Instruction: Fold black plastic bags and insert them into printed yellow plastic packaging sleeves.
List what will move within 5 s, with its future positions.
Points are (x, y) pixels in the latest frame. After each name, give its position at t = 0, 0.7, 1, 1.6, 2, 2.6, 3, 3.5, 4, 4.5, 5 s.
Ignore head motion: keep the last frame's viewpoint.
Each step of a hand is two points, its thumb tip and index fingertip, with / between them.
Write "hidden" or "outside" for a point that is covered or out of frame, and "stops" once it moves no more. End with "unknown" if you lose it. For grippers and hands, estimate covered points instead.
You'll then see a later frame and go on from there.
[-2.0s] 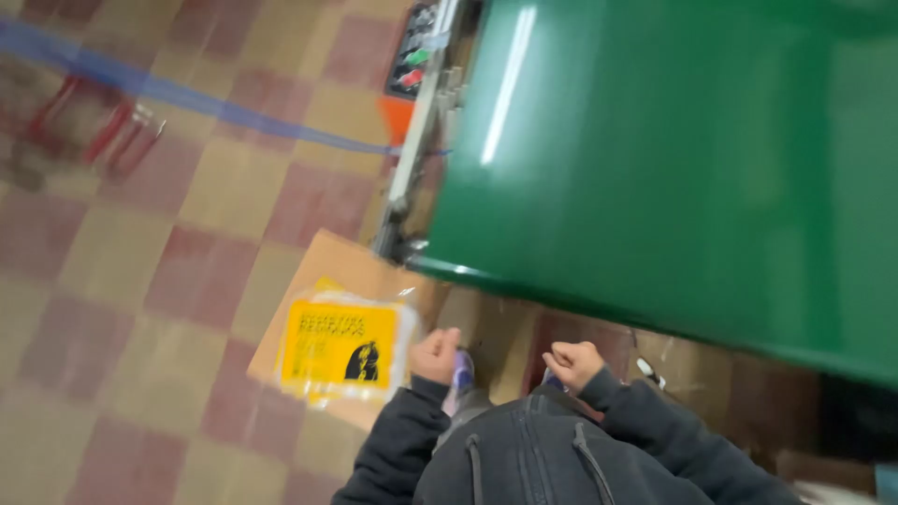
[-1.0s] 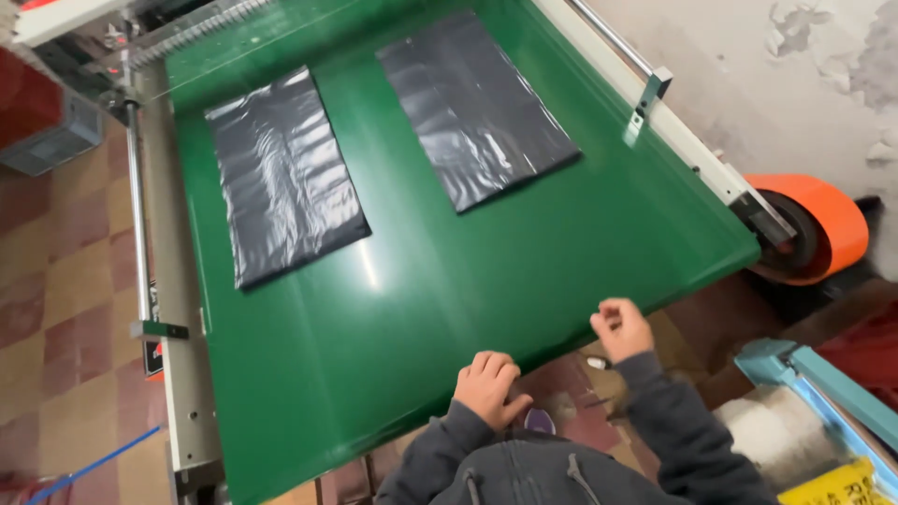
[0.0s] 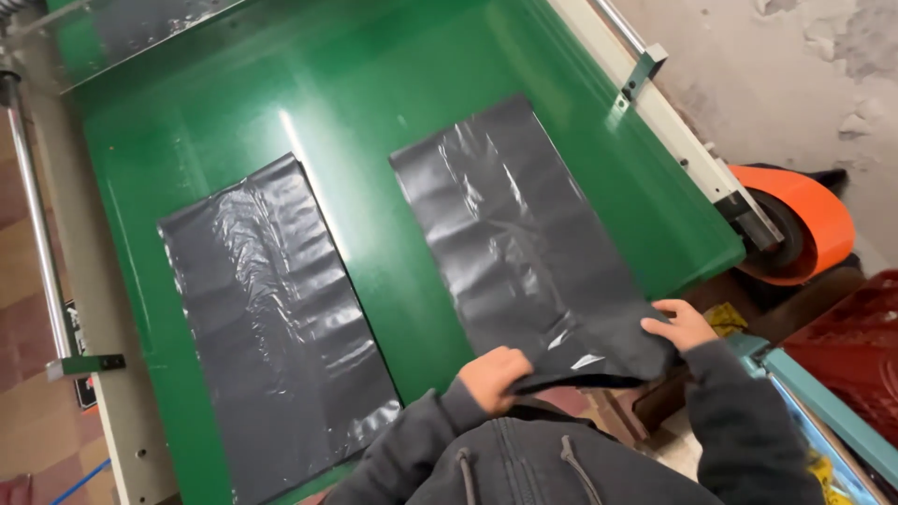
black plastic bag stack: (526, 252) (499, 217) (494, 209) (505, 245) (523, 251) (526, 281) (547, 265) (528, 265) (540, 265) stops
black plastic bag stack: (278, 330) (278, 330) (278, 330) (278, 330) (278, 330) (278, 330) (278, 330) (278, 330) (275, 332) (316, 304) (328, 298)
left hand: (522, 394)/(524, 374) (443, 250)/(428, 254) (555, 279)/(545, 233) (421, 258)/(425, 247) (519, 262)/(502, 227) (534, 366)/(519, 360) (505, 255)/(492, 257) (467, 325)/(437, 295) (343, 469)/(313, 427) (246, 352)/(239, 342) (244, 345)/(241, 344)
right hand: (644, 316)/(657, 298) (507, 150)/(504, 107) (510, 153)/(507, 122) (587, 249)/(572, 241) (490, 262)/(487, 225) (529, 355)/(505, 331) (589, 281)/(583, 271) (536, 297)/(548, 287) (377, 387)/(395, 396) (379, 242)/(398, 253) (312, 215)/(305, 197)

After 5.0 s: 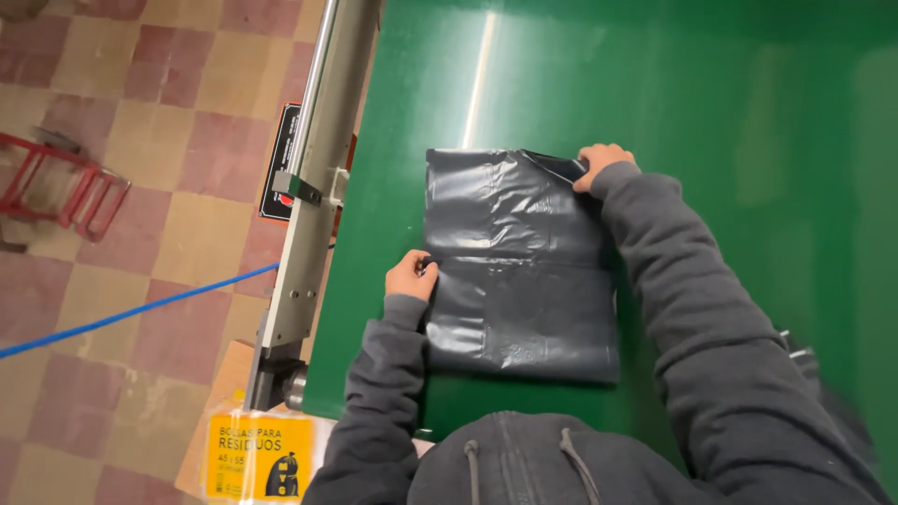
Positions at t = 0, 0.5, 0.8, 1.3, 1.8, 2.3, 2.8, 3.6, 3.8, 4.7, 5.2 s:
black plastic bag stack: (519, 267) (511, 314) (514, 314) (522, 331) (560, 341) (543, 353) (568, 348) (576, 378) (610, 413) (543, 421) (527, 395)
yellow printed packaging sleeve: (262, 457) (262, 457) (262, 457) (262, 457) (262, 457) (262, 457) (263, 465) (223, 476) (407, 363) (514, 302) (503, 295)
left hand: (436, 265)/(430, 260) (422, 260)/(419, 256) (504, 317)/(495, 270) (452, 395)/(456, 380) (521, 327)/(513, 326) (439, 456)/(429, 447) (317, 470)/(311, 468) (245, 471)/(252, 460) (458, 389)/(467, 378) (555, 374)/(549, 341) (473, 372)/(460, 366)
right hand: (576, 187)/(580, 163) (589, 373)/(571, 355) (497, 345)/(513, 297) (503, 410)/(498, 366) (600, 373)/(591, 369) (560, 356)/(557, 326) (572, 359)/(579, 348) (598, 387)/(592, 363) (643, 419)/(639, 386) (572, 426)/(578, 398) (568, 355)/(569, 351)

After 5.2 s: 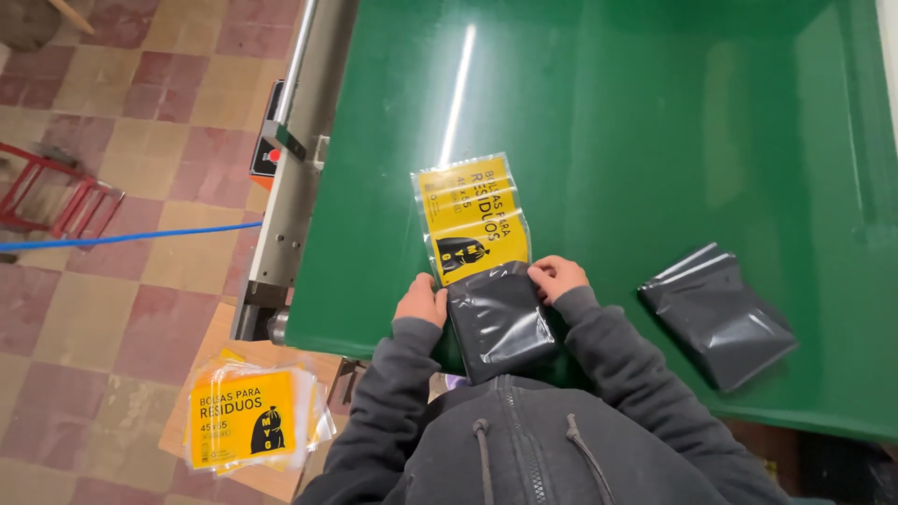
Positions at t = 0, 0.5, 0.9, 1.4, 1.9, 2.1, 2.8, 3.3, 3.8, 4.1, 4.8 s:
black plastic bag stack: (717, 317) (717, 317) (717, 320) (717, 324) (718, 328) (721, 337) (748, 345) (683, 367) (640, 363) (661, 352) (640, 333)
black plastic bag stack: (500, 321) (512, 370) hidden hidden hidden hidden hidden hidden hidden hidden hidden
yellow printed packaging sleeve: (471, 219) (501, 303) (459, 244) (501, 294) stops
yellow printed packaging sleeve: (246, 417) (246, 417) (246, 417) (245, 423) (249, 356) (455, 270) (638, 256) (629, 236) (629, 237) (638, 227) (616, 221)
left hand: (446, 290)/(435, 285) (461, 371)/(455, 367) (365, 333)/(355, 325) (297, 415)/(291, 415) (287, 359)/(294, 354) (503, 308)/(511, 299) (631, 307)/(622, 289) (637, 283)/(637, 277) (650, 313)/(662, 288) (643, 309)/(647, 281) (570, 296)/(573, 292)
right hand: (532, 272)/(534, 272) (564, 355)/(567, 360) (562, 208)/(578, 233) unknown

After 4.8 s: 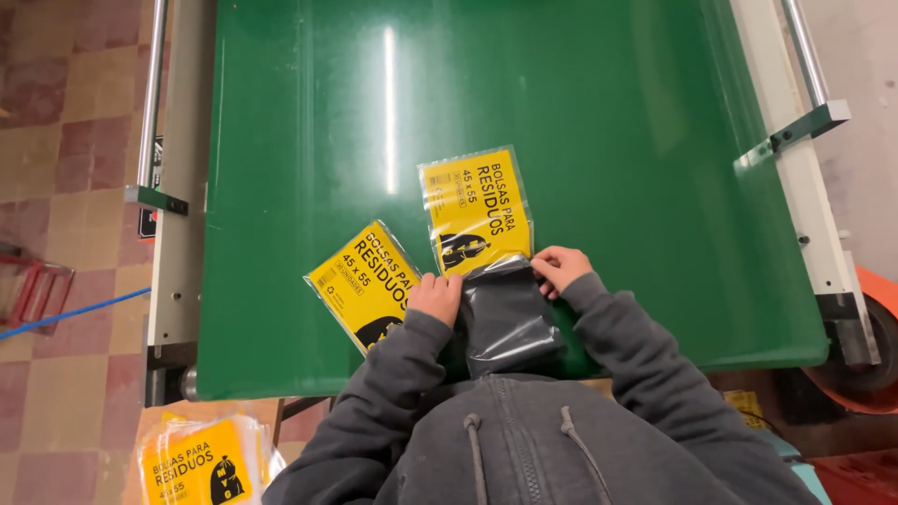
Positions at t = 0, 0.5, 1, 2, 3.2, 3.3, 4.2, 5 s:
black plastic bag stack: (508, 316) (503, 318) (534, 366) hidden hidden hidden hidden hidden
yellow printed packaging sleeve: (368, 286) (368, 286) (368, 286) (368, 286) outside outside outside outside
yellow printed packaging sleeve: (477, 210) (475, 214) (514, 292) (352, 315) outside outside outside outside
left hand: (452, 291)/(453, 287) (455, 291)/(454, 290) (479, 375)/(484, 364) (401, 305)/(364, 265) outside outside outside outside
right hand: (535, 261)/(534, 266) (534, 260)/(537, 264) (578, 335)/(578, 340) (457, 316)/(464, 320) outside outside outside outside

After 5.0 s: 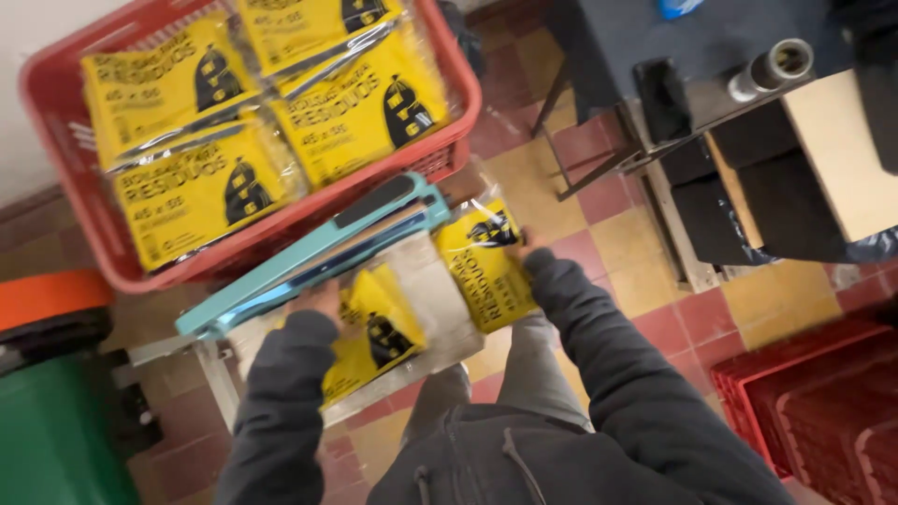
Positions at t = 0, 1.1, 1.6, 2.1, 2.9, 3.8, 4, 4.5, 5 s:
yellow printed packaging sleeve: (368, 334) (360, 371) (343, 371) (343, 371) (343, 371) (343, 371) (343, 371) (343, 371) (351, 360)
black smartphone: (662, 98) (656, 88) (667, 90) (590, 205) (581, 203) (611, 186) (615, 179) (655, 103) (657, 115)
left hand: (356, 335)/(332, 284) (355, 366)/(339, 360) (339, 356)/(307, 360) (561, 209)/(585, 202) (543, 208)/(570, 191) (599, 211)/(595, 187) (597, 205)/(597, 186) (492, 306)/(471, 293) (320, 384)/(297, 397)
right hand: (504, 248)/(512, 233) (638, 113)/(691, 71) (647, 115)/(702, 69) (614, 226)/(617, 160) (668, 183)/(607, 164) (617, 218)/(636, 155) (613, 205)/(637, 153) (637, 123)/(690, 96) (533, 194)/(534, 187)

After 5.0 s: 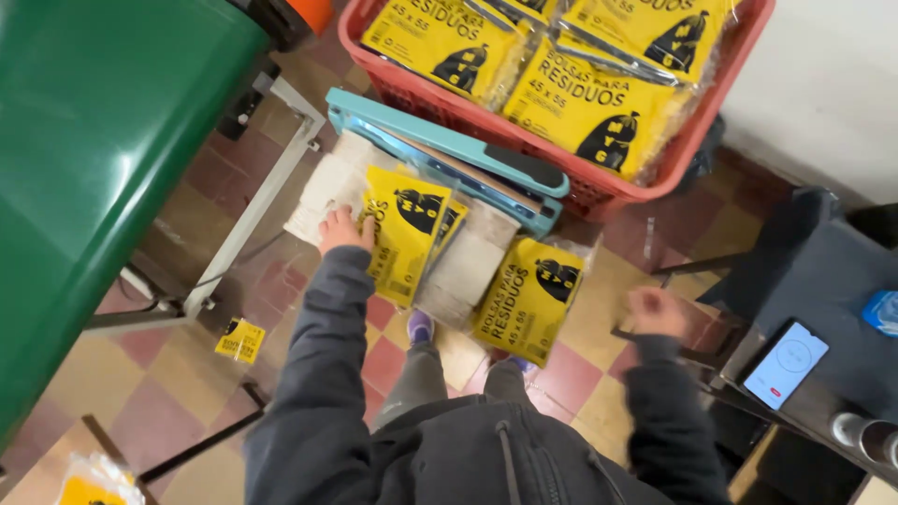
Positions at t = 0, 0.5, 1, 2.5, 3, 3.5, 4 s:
yellow printed packaging sleeve: (400, 233) (442, 247) (422, 242) hidden hidden hidden hidden
left hand: (372, 219)/(352, 208) (404, 190)/(404, 185) (388, 184)/(383, 180) outside outside outside outside
right hand: (634, 293)/(640, 290) (487, 213)/(488, 222) (438, 212)/(449, 204) (114, 238)/(111, 231) (147, 143)/(173, 146) (178, 147)/(202, 156) (185, 123)/(201, 106)

